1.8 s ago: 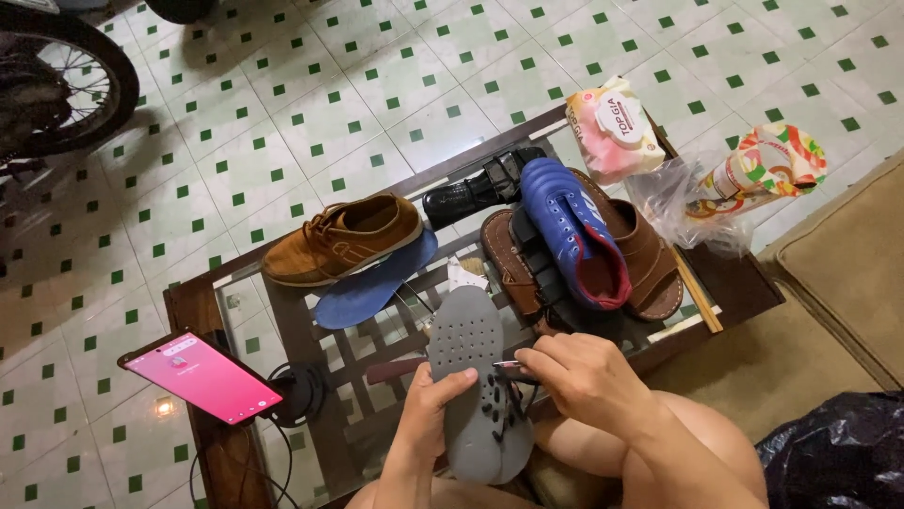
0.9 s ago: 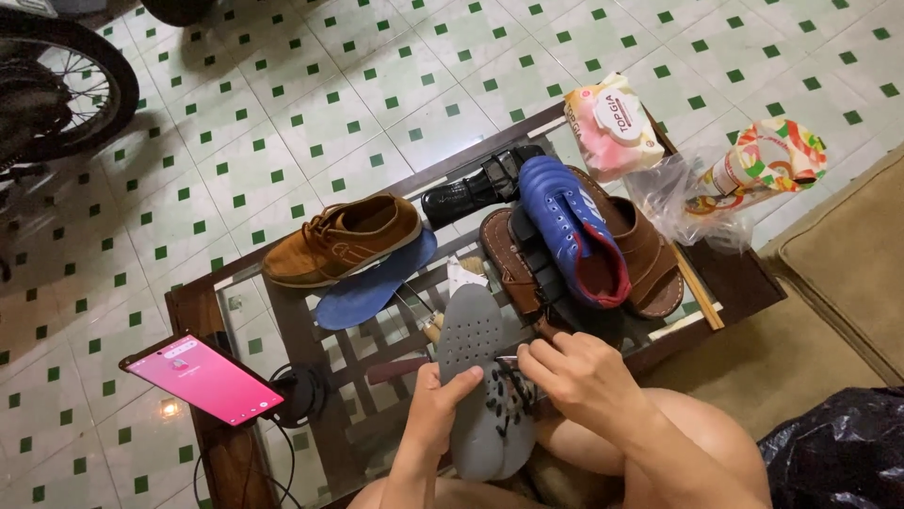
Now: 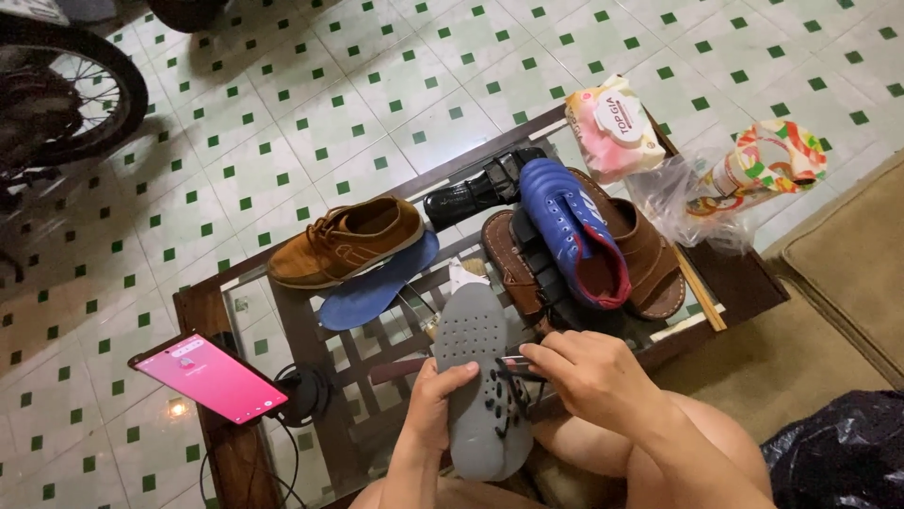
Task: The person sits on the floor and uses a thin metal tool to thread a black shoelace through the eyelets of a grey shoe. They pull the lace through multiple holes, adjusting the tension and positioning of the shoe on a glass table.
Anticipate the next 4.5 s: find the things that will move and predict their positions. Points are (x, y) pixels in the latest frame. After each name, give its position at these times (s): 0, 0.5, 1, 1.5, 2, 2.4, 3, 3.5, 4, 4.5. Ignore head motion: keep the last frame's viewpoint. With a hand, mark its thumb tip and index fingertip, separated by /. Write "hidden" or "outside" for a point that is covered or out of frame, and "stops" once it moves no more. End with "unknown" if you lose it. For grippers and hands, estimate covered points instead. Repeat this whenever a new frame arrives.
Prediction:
grey perforated insole: (477, 383) (478, 383) (474, 368) (469, 357) (471, 359) (472, 358) (480, 356) (473, 360) (483, 374) (486, 380)
black shoelace: (507, 392) (505, 393) (505, 365) (503, 341) (504, 340) (505, 340) (509, 338) (504, 339) (524, 375) (523, 429)
thin metal tweezers: (516, 361) (513, 363) (525, 335) (512, 351) (512, 350) (513, 350) (508, 346) (532, 328) (544, 312) (509, 355)
left hand: (468, 369)/(479, 358) (468, 371)/(478, 364) (468, 358)/(480, 340) (487, 365)/(487, 337) (491, 368)/(495, 341) (490, 369)/(497, 345) (496, 370)/(509, 380) (462, 358)/(474, 341) (483, 369)/(488, 346) (493, 390)/(501, 367)
right hand: (540, 367)/(526, 349) (543, 369)/(525, 354) (542, 347)/(537, 326) (519, 371)/(513, 348) (515, 365)/(509, 344) (515, 363)/(509, 351) (519, 371)/(513, 348) (544, 345)/(542, 329) (550, 326)/(541, 317) (524, 367)/(501, 369)

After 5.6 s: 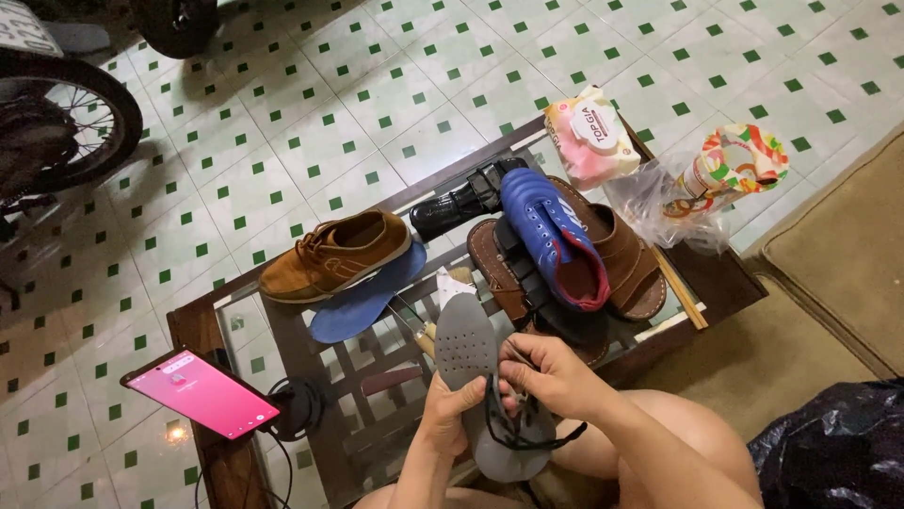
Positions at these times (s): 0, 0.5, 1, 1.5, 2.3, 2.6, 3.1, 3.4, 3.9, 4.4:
black shoelace: (520, 430) (524, 414) (526, 397) (525, 408) (522, 407) (522, 407) (519, 396) (510, 348) (510, 344) (504, 376)
thin metal tweezers: (517, 355) (539, 329) (519, 356) (508, 363) (503, 366) (503, 364) (507, 353) (508, 364) (501, 360) (511, 360)
left hand: (485, 384)/(491, 364) (480, 382)/(488, 358) (479, 374)/(488, 358) (477, 379)/(485, 371) (478, 384)/(491, 373) (478, 383)/(486, 384) (475, 378)/(485, 361) (484, 379)/(488, 353) (488, 387)/(478, 346) (471, 377)/(469, 351)
right hand: (503, 371)/(507, 377) (543, 344)/(538, 335) (543, 372)/(530, 353) (542, 368)/(515, 349) (529, 369)/(511, 352) (534, 368)/(513, 351) (525, 362)/(517, 345) (516, 379)/(506, 360) (510, 376)/(504, 358) (532, 371)/(523, 354)

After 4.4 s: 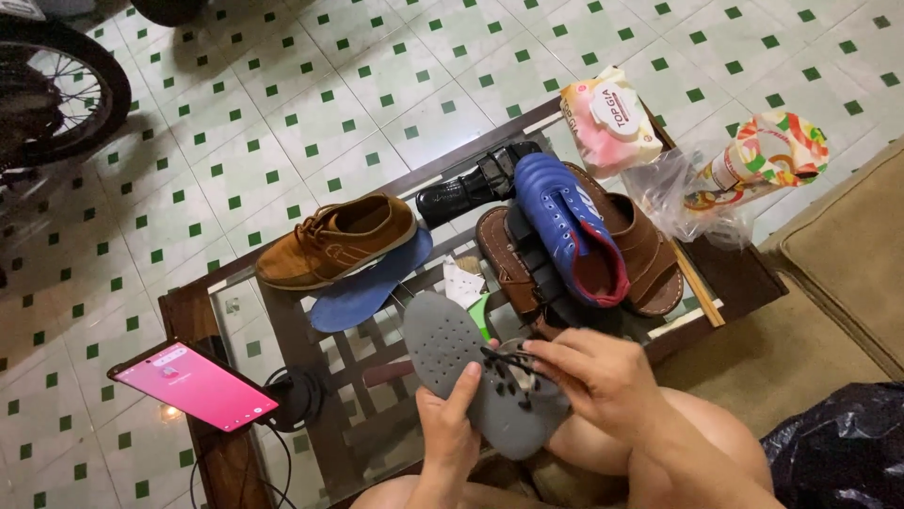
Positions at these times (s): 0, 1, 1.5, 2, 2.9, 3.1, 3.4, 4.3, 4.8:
grey perforated insole: (476, 375) (483, 389) (482, 389) (493, 382) (484, 389) stops
black shoelace: (508, 369) (525, 406) stops
thin metal tweezers: (518, 353) (508, 371) (507, 369) stops
left hand: (475, 369)/(472, 343) (486, 387)/(491, 381) (487, 385)/(493, 386) (496, 386)/(499, 391) (487, 380)/(492, 384) (488, 380)/(492, 386) (487, 381)/(492, 386) (489, 379)/(492, 385) (485, 378)/(490, 378)
right hand: (540, 365)/(530, 348) (538, 374)/(517, 357) (536, 377)/(516, 354) (531, 380)/(517, 348) (536, 379)/(513, 352) (535, 376)/(514, 352) (536, 377)/(516, 351) (539, 371)/(520, 345) (534, 374)/(515, 352)

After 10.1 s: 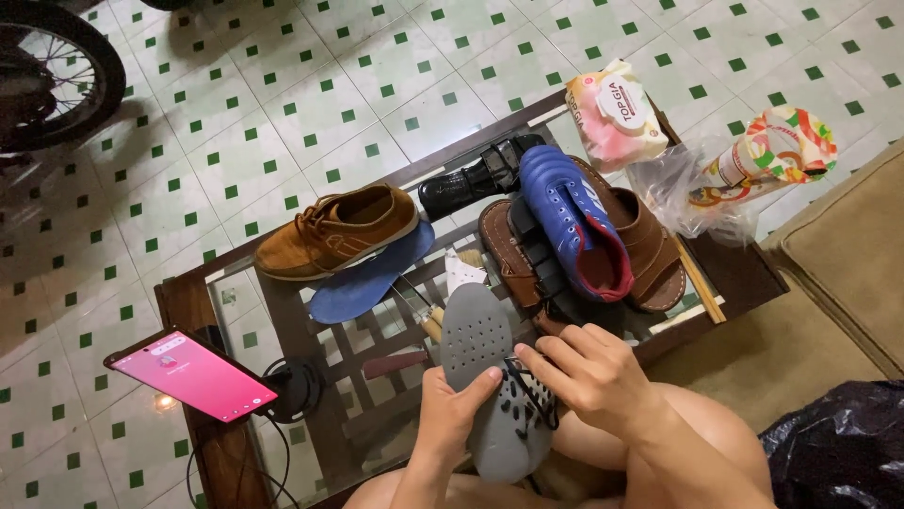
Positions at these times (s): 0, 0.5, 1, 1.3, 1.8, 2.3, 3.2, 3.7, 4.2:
grey perforated insole: (489, 382) (487, 382) (485, 382) (486, 384) (485, 385) (485, 384) (486, 386) (485, 386) (411, 387)
black shoelace: (528, 396) (528, 396) (526, 396) (525, 399) (524, 400) (526, 400) (526, 401) (527, 397) (465, 389)
thin metal tweezers: (513, 359) (514, 359) (511, 362) (509, 364) (510, 364) (510, 363) (511, 366) (510, 361) (527, 344)
left hand: (492, 374)/(496, 375) (489, 373)/(494, 371) (488, 373)/(492, 370) (488, 373)/(491, 372) (487, 375)/(492, 373) (488, 376)/(492, 375) (489, 378)/(495, 374) (487, 378)/(492, 376) (423, 391)/(421, 379)
right hand: (539, 366)/(522, 344) (543, 367)/(524, 348) (541, 363)/(520, 346) (538, 366)/(517, 352) (535, 358)/(522, 349) (537, 365)/(520, 351) (538, 368)/(521, 354) (543, 368)/(520, 351) (556, 348)/(534, 335)

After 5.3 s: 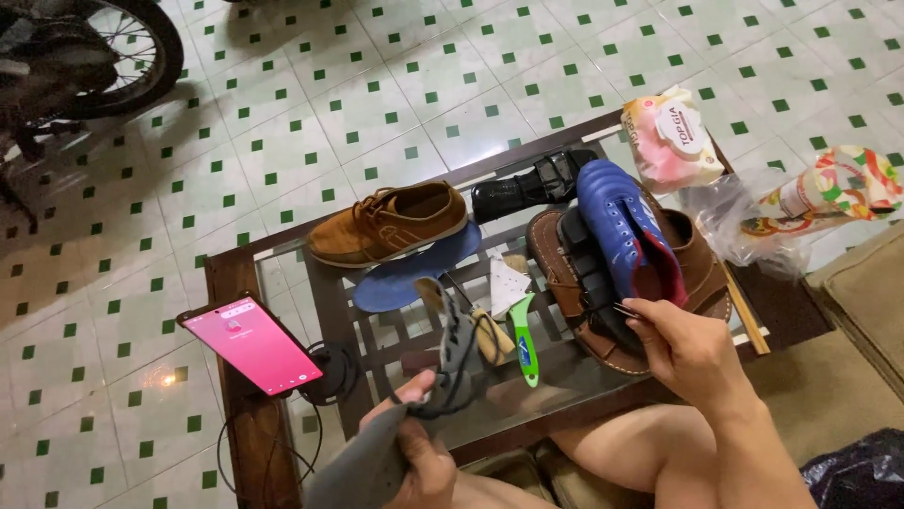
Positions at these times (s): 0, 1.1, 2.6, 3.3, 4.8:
grey perforated insole: (381, 438) (444, 440) (372, 363) (443, 378) (410, 373)
black shoelace: (438, 386) (448, 384) (449, 339) (439, 328) (436, 351)
thin metal tweezers: (626, 311) (627, 310) (605, 319) stops
left hand: (402, 413)/(411, 398) (445, 423)/(437, 436) (406, 356)/(400, 336) (446, 364)/(439, 353) (412, 372)/(405, 357)
right hand: (637, 321)/(632, 301) (640, 320)/(632, 302) (619, 324)/(613, 308) stops

